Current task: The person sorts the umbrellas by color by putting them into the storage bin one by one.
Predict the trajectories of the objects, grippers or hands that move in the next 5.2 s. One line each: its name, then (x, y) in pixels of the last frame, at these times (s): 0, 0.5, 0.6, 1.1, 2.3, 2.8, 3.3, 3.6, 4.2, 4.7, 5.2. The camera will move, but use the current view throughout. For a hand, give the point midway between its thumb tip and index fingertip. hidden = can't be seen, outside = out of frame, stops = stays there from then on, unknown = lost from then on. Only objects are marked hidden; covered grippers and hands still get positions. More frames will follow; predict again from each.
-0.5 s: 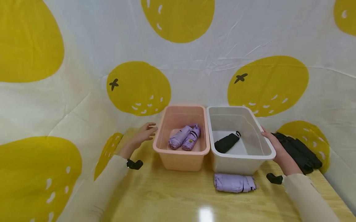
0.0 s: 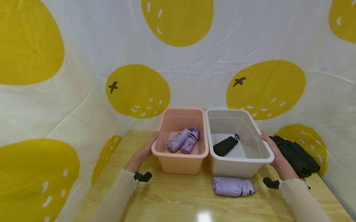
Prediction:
lavender folded umbrella: (233, 187) (233, 187) (233, 187) (233, 187) (233, 187) (231, 187) (228, 191) (226, 190) (215, 180) (211, 142) (191, 120)
left hand: (159, 132) (161, 125) stops

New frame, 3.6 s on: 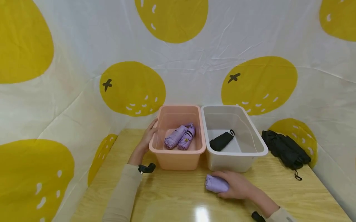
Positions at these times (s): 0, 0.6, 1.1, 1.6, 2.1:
lavender folded umbrella: (222, 185) (212, 175) (209, 138) (188, 118) hidden
right hand: (214, 187) (202, 177) (197, 141) (179, 117) unknown

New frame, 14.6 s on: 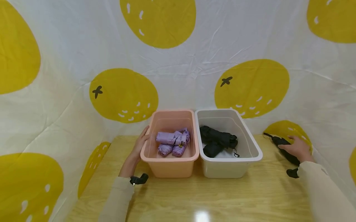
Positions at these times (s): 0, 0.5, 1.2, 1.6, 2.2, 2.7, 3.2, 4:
black compact umbrella in sleeve: (286, 150) (287, 151) (273, 147) (269, 136) (258, 123) (239, 117) (226, 118) (219, 124)
right hand: (286, 142) (289, 149) (274, 144) (269, 133) (258, 120) (238, 114) (225, 117) (217, 124)

